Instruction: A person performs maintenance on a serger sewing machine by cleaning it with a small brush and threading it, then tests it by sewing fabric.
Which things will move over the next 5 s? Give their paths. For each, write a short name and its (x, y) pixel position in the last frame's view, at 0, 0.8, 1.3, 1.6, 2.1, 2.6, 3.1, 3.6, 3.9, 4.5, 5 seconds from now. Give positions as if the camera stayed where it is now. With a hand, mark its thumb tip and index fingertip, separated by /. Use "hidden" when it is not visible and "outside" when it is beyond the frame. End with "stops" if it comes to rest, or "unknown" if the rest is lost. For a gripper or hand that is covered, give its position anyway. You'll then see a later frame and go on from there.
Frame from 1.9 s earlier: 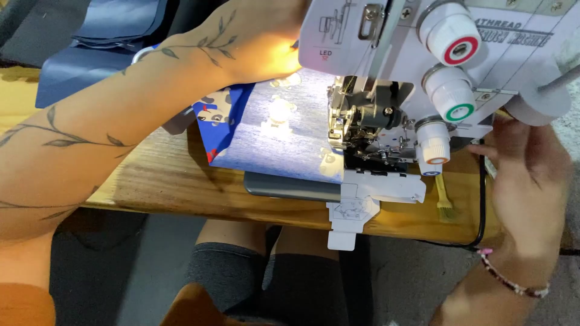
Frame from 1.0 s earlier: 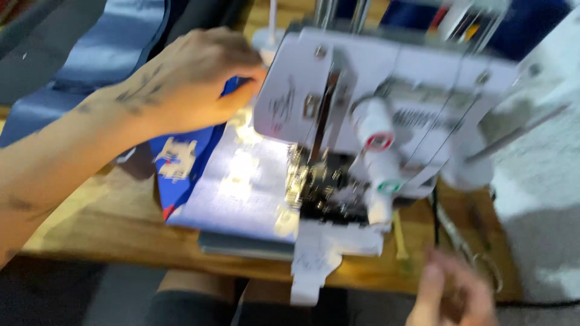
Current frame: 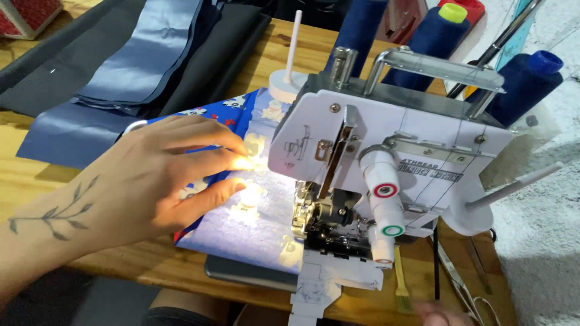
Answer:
blue dog-print fabric: (243, 190) (243, 190) (243, 190) (243, 190) (243, 190) (243, 190) (243, 190) (227, 173) (228, 168) (227, 166) (227, 164)
white serger front cover: (328, 281) (328, 281) (330, 289) (343, 272) (346, 230) (344, 238) (338, 243) stops
white serger side cover: (134, 128) (134, 128) (134, 128) (134, 128) (147, 199) (207, 281) hidden hidden hidden hidden hidden
left hand: (239, 187)/(239, 168) (256, 215)/(229, 221) outside outside (90, 194)/(142, 152) outside/(235, 249) outside/(182, 297) outside/(262, 265) outside/(263, 262) outside/(261, 254) outside/(263, 261)

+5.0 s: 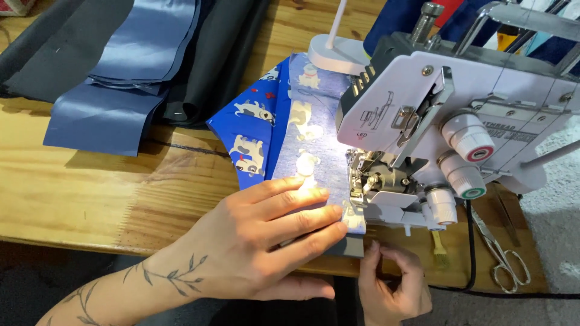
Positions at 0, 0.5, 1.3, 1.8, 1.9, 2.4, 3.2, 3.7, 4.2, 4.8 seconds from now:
blue dog-print fabric: (288, 138) (292, 134) (297, 124) (299, 114) (298, 113) (297, 114) (296, 115) (308, 110) (312, 110) (303, 111)
left hand: (338, 294)/(346, 230) (343, 287)/(347, 226) (340, 287)/(347, 213) (337, 280)/(348, 195) (337, 279)/(347, 195) (337, 280)/(346, 198) (336, 285)/(346, 199) (343, 276)/(353, 196) (343, 274)/(354, 195) (327, 268)/(344, 191)
right hand: (379, 241)/(385, 251) (380, 241)/(386, 248) (379, 239)/(385, 250) (378, 239)/(386, 249) (377, 241)/(386, 249) (493, 199)/(483, 194) (482, 178)/(468, 199) (488, 180)/(477, 156) (459, 200)/(470, 187) (456, 203)/(473, 210)

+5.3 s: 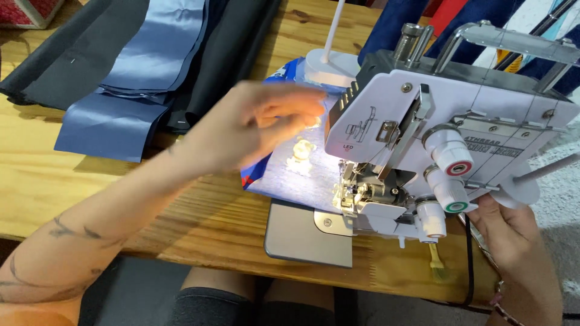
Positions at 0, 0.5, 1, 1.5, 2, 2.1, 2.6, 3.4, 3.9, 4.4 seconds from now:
blue dog-print fabric: (292, 158) (292, 158) (292, 158) (301, 125) (302, 117) (303, 115) (302, 116) (307, 117) (301, 120) (302, 158)
left hand: (298, 120)/(328, 103) (371, 64)/(385, 101) (344, 176)/(372, 147) (306, 182)/(330, 167) (295, 155)/(327, 161) (295, 154)/(326, 161) (301, 161)/(322, 160) (290, 147)/(303, 148) (286, 145)/(293, 148) (322, 175)/(325, 165)
right hand: (482, 195)/(469, 215) (472, 193)/(466, 160) (465, 192)/(458, 162) (469, 193)/(467, 160) (467, 195)/(461, 173) (458, 196)/(448, 177) (466, 197)/(461, 178) (466, 196)/(459, 172) (467, 197)/(461, 169) (465, 194)/(468, 164)

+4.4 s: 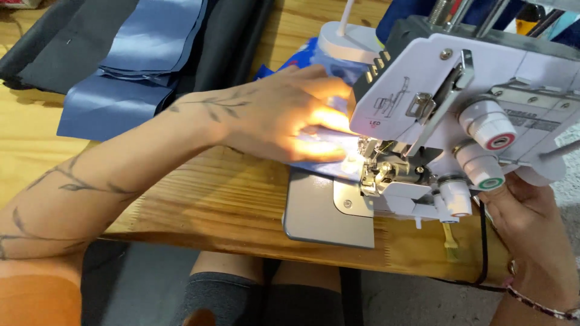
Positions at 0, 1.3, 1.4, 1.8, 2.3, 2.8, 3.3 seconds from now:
blue dog-print fabric: (317, 136) (296, 156) (311, 143) (296, 117) (286, 114) (258, 174) (266, 168)
left hand: (339, 153)/(339, 144) (307, 192)/(313, 134) (297, 148)/(310, 139) (291, 124)/(301, 123) (283, 112)/(288, 112) (312, 164)/(321, 110) (327, 109)/(327, 133)
right hand: (481, 171)/(484, 141) (496, 184)/(495, 178) (494, 181)/(494, 172) (515, 186)/(509, 181) (489, 191)/(487, 179) (485, 191)/(483, 182) (492, 185)/(488, 175)

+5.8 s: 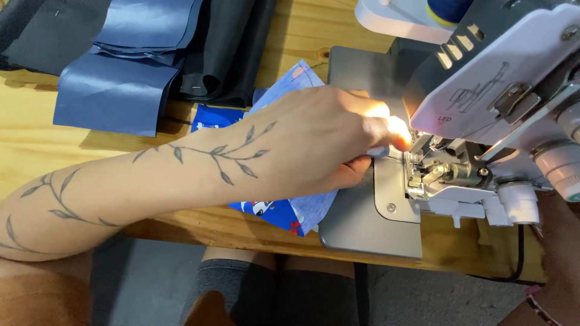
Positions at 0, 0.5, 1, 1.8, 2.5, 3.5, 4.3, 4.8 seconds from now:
blue dog-print fabric: (290, 195) (287, 172) (328, 202) stops
left hand: (353, 149)/(396, 151) (405, 159)/(377, 164) (392, 146)/(418, 158) (378, 136)/(419, 178) (402, 138)/(363, 151) (392, 147)/(368, 156) (434, 164)/(422, 178) (418, 176)/(375, 174)

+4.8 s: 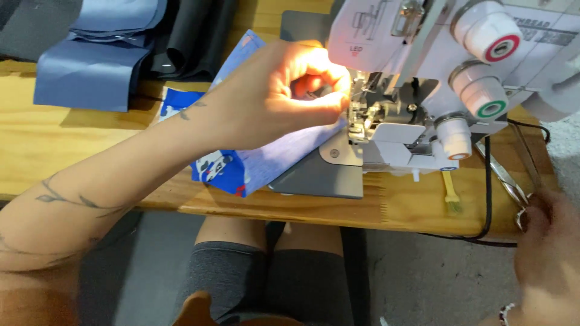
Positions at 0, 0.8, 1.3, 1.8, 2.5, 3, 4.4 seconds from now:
silver scissors: (515, 192) (476, 278) (268, 228) (275, 217) (255, 206) (232, 210) outside
left hand: (341, 105)/(296, 102) (302, 128)/(293, 129) (255, 112)/(250, 124) (256, 106)/(249, 126) (260, 107)/(250, 127) (256, 119)/(245, 136) (445, 310)/(469, 301)
right hand: (532, 212)/(530, 196) (456, 311)/(442, 299) (337, 287)/(348, 280) (331, 272)/(353, 269) (340, 276)/(362, 275) (337, 279)/(355, 273) (478, 310)/(468, 309)

